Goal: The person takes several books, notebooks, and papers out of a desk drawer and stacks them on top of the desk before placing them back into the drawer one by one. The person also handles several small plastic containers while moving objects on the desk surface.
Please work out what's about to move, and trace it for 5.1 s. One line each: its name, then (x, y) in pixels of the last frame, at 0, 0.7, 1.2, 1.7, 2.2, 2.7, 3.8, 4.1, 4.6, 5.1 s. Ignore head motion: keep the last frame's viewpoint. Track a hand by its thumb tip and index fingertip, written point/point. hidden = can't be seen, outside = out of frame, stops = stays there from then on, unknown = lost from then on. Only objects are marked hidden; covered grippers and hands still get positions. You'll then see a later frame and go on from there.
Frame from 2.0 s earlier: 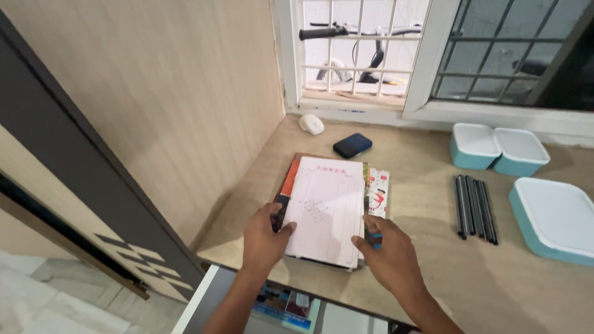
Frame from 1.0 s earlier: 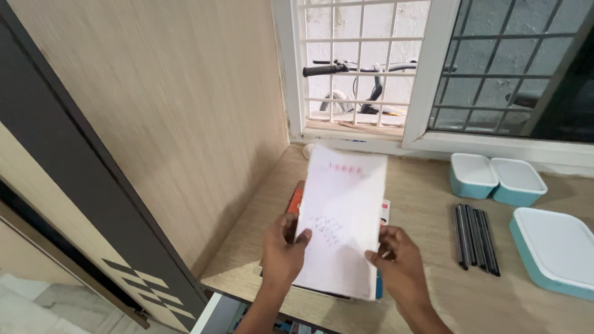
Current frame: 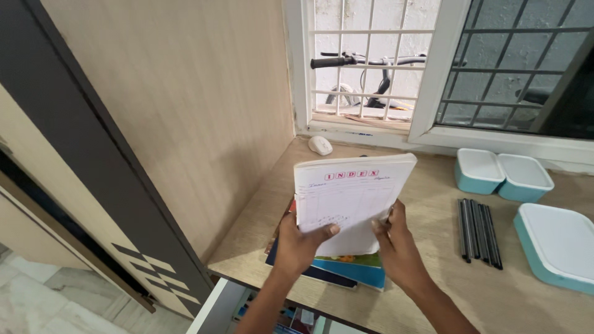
white index-page notebook: (349, 206) (320, 233) outside outside (288, 324) (293, 318) (286, 328) (285, 323) stops
green picture-cover notebook: (351, 257) (351, 257) (351, 257) (351, 257) (351, 257) (351, 257) (351, 257) (351, 257) (343, 220) (340, 209)
left hand: (338, 226)/(330, 203) (295, 230)/(289, 228) (240, 309)/(240, 311) outside (287, 280)/(289, 262) (291, 272)/(286, 258) (300, 310)/(294, 277) outside/(286, 312) (319, 230)/(295, 215) (312, 217)/(309, 211)
right hand: (374, 221)/(376, 201) (359, 243)/(353, 231) outside/(328, 327) outside (320, 308)/(328, 307) (312, 293)/(321, 275) (315, 316)/(314, 304) outside (386, 244)/(392, 228) (363, 239)/(386, 214)

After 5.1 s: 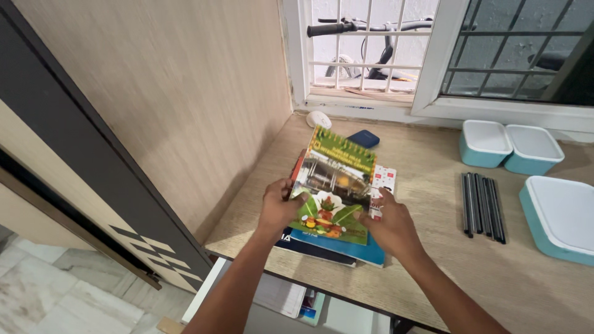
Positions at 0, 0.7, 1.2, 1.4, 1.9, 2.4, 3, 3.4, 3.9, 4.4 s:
green picture-cover notebook: (334, 186) (301, 256) outside (288, 326) (292, 298) (288, 294) (287, 288) (290, 299) (287, 292) (287, 292)
blue and yellow Chemistry book: (376, 209) (376, 209) (376, 209) (376, 209) (376, 209) (376, 209) (376, 209) (376, 209) (348, 203) (347, 205)
left hand: (306, 195)/(303, 188) (246, 250)/(258, 247) outside (252, 329)/(264, 298) (273, 265)/(273, 250) (286, 281)/(285, 257) (276, 318)/(285, 271) (279, 329)/(287, 273) (314, 229)/(295, 200) (326, 205)/(318, 195)
right hand: (359, 215)/(382, 189) (348, 248)/(350, 217) outside (328, 314)/(322, 312) (299, 286)/(310, 276) (308, 296)/(306, 296) (291, 311)/(302, 303) (287, 329)/(286, 294) (362, 240)/(363, 237) (368, 212)/(380, 204)

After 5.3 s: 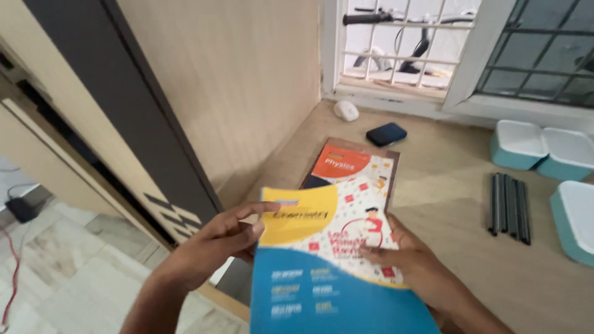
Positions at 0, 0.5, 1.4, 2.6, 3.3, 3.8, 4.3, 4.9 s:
blue and yellow Chemistry book: (329, 260) (305, 318) (303, 274) (300, 266) (301, 265) (300, 264) (298, 265) (317, 267)
navy and orange Physics book: (351, 169) (351, 169) (351, 169) (351, 169) (351, 169) (351, 169) (351, 169) (355, 191)
left hand: (259, 225)/(278, 218) (278, 283)/(286, 273) (291, 235)/(293, 221) (293, 247)/(298, 231) (301, 243)/(300, 230) (297, 233)/(297, 218) (289, 263)/(292, 244) (318, 198)/(312, 178)
right hand: (360, 248)/(358, 210) (342, 319)/(335, 307) (307, 281)/(316, 253) (308, 282)/(315, 273) (309, 284)/(310, 268) (302, 295)/(313, 263) (303, 308)/(314, 278) (392, 216)/(388, 213)

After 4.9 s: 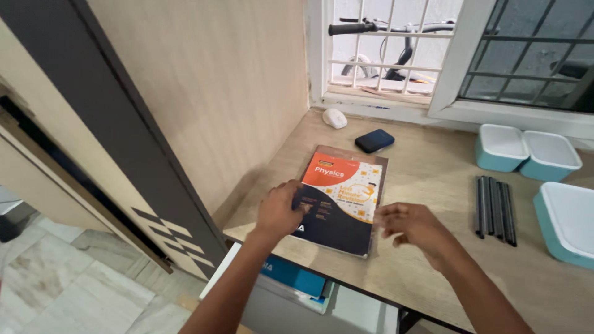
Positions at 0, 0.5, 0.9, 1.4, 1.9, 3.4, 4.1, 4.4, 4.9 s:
navy and orange Physics book: (337, 201) (347, 208) (363, 198) (372, 201) (341, 314) (295, 282) (298, 275) stops
left hand: (307, 208)/(301, 188) (325, 205)/(313, 176) (341, 189)/(339, 160) (341, 181)/(337, 147) (280, 244)/(290, 232) (284, 288)/(285, 262) (283, 299)/(287, 257) stops
right hand: (381, 224)/(377, 220) (370, 208)/(387, 194) (395, 195)/(425, 190) (409, 198)/(437, 174) (374, 283)/(369, 264) (321, 286)/(338, 263) (305, 292)/(319, 255) (304, 301)/(312, 259) (307, 303)/(318, 264)

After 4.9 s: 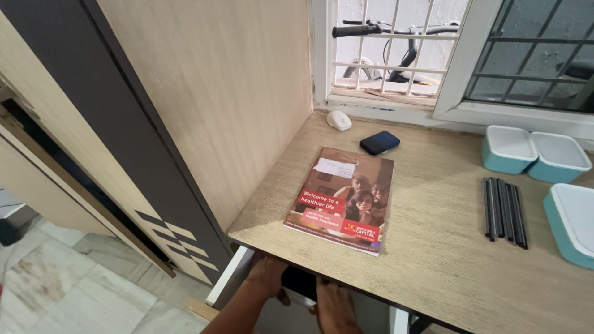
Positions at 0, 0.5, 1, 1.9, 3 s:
left hand: (285, 306)/(293, 261) (283, 313)/(278, 272) (309, 209)/(306, 204) (314, 205)/(304, 196) (278, 176)/(278, 162)
right hand: (312, 313)/(322, 272) (312, 316)/(310, 301) (379, 240)/(379, 242) (378, 210)/(383, 194) (385, 179)/(394, 157)

